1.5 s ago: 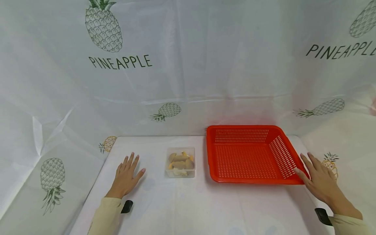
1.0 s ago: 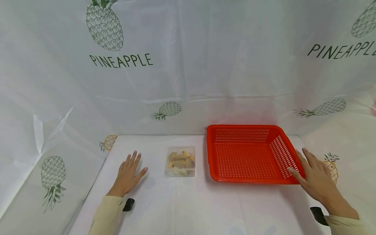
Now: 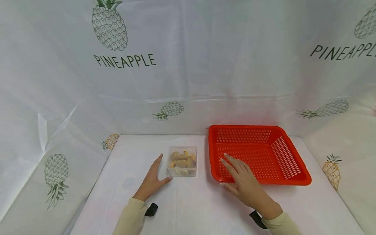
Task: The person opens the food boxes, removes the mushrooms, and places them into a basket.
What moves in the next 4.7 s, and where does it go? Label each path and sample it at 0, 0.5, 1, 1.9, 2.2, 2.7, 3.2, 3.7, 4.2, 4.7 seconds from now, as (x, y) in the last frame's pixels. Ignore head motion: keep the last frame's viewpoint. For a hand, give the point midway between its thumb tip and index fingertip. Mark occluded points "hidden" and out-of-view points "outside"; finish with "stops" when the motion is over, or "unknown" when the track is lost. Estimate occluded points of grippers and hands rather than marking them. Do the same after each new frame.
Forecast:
clear hinged food box lid: (182, 157) (182, 157) (182, 157) (182, 158) (182, 158) (182, 157) (181, 154) (181, 146) (182, 144) (183, 144)
right hand: (222, 174) (191, 180) (181, 169) (179, 167) (180, 165) (179, 166) (177, 162) (182, 146) (184, 140) (185, 143)

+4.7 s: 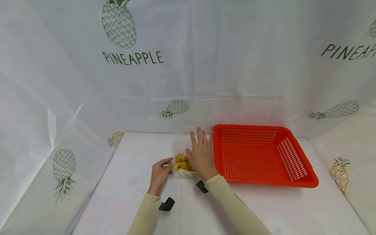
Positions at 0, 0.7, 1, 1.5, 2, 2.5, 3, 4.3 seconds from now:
large tan mushroom: (187, 166) (187, 166) (187, 166) (186, 166) (186, 166) (188, 163) hidden (241, 148)
right hand: (190, 142) (188, 158) (184, 165) (183, 168) (184, 167) (182, 163) (199, 162) (242, 152)

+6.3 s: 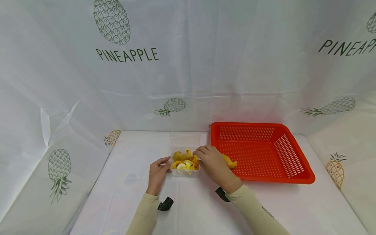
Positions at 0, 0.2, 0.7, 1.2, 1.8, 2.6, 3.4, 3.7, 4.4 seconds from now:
large tan mushroom: (183, 156) (183, 156) (181, 155) (181, 156) (182, 156) (213, 147) (246, 148) (247, 150) (248, 163)
right hand: (197, 161) (191, 160) (186, 161) (186, 161) (189, 161) (221, 150) (256, 152) (257, 153) (258, 156)

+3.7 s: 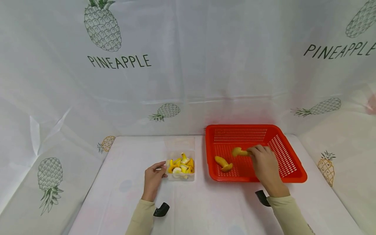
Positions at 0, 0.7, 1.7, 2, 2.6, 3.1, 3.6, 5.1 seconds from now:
large tan mushroom: (241, 152) (243, 164) (259, 146) stops
right hand: (252, 155) (253, 157) (209, 162) (194, 164) (183, 162) (184, 162) (183, 163) (191, 153)

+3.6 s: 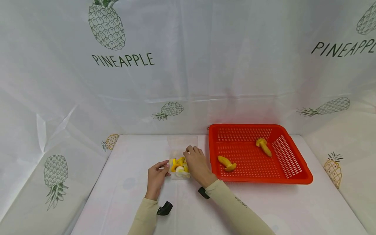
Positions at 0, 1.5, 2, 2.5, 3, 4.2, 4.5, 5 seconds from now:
small yellow mushroom with white cap: (186, 159) (193, 154) (214, 151) (235, 152) (247, 158) (245, 168) stops
right hand: (186, 162) (194, 152) (217, 148) (240, 149) (252, 154) (210, 164) (196, 167) (191, 169)

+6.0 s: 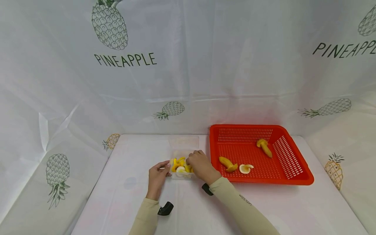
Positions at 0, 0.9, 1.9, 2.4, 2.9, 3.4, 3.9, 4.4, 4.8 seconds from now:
small yellow flat-capped mushroom: (187, 167) (187, 167) (187, 165) (198, 157) (220, 153) (243, 155) (255, 160) (261, 162) (261, 163)
right hand: (189, 170) (188, 166) (188, 162) (198, 154) (223, 151) (248, 154) (260, 157) (266, 160) (266, 161)

